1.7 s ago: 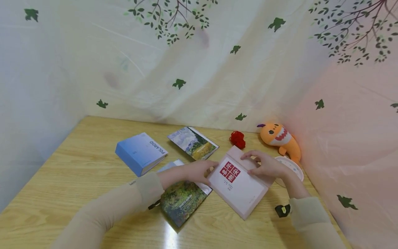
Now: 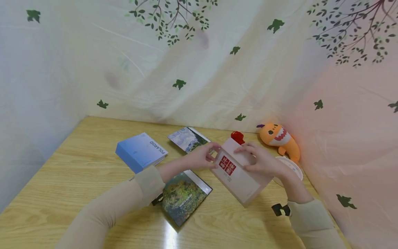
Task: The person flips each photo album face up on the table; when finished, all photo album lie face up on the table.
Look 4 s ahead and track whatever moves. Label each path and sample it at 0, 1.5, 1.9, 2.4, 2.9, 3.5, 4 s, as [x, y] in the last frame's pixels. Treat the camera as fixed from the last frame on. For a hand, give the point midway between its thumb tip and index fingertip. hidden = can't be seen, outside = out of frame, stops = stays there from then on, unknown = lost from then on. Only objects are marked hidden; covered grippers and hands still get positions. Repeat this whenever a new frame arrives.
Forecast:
pink photo album with red characters: [241, 172] [235, 176] [231, 179] [230, 181] [232, 183] [236, 177] [236, 175]
left hand: [221, 156] [215, 159] [212, 161] [210, 163] [209, 168] [210, 172] [210, 174]
right hand: [239, 160] [238, 172] [240, 182] [239, 185] [238, 191] stops

